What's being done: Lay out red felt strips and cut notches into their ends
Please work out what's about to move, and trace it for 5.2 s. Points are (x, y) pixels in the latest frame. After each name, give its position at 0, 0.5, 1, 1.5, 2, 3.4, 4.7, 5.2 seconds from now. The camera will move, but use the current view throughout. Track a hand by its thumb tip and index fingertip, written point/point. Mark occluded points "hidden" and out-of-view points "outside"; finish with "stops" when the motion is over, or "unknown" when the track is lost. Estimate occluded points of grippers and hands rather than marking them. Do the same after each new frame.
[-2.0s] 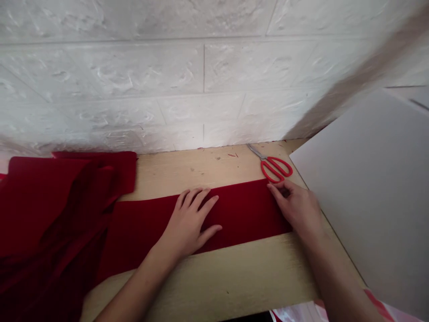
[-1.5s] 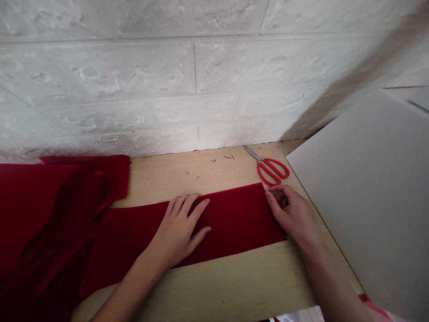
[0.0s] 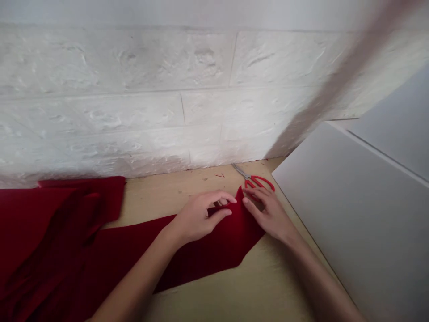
red felt strip: (184, 255) (182, 252) (184, 253) (185, 253) (185, 253) (183, 252) (185, 250) (210, 230)
left hand: (229, 210)/(235, 204) (226, 196)/(222, 177) (225, 192)/(226, 199) (227, 194)/(223, 203) (223, 193)/(218, 202) (211, 184)/(210, 193) (220, 191)/(219, 198) (216, 219)/(210, 215)
right hand: (242, 198)/(241, 191) (237, 191)/(235, 195) (235, 198)/(232, 200) (235, 199)/(233, 202) (237, 198)/(236, 207) (249, 206)/(256, 219) (236, 202)/(232, 192) (279, 164)/(279, 176)

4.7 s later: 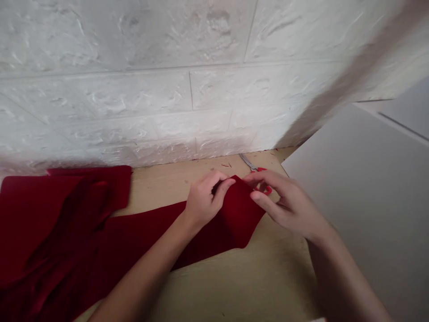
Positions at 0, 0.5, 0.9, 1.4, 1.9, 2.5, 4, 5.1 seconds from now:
red felt strip: (194, 238) (219, 220) (203, 227) stops
left hand: (232, 180)/(230, 187) (228, 208)/(220, 204) (132, 215)/(113, 216) (210, 241)/(205, 208) (206, 243)/(203, 207) (207, 242)/(202, 206) (151, 217)/(136, 196) (149, 219)/(137, 196)
right hand: (249, 191)/(244, 181) (302, 149)/(300, 163) (277, 189)/(277, 201) (267, 196)/(263, 198) (265, 197)/(267, 201) (206, 221)/(204, 196) (261, 212)/(257, 188) (260, 213)/(257, 188)

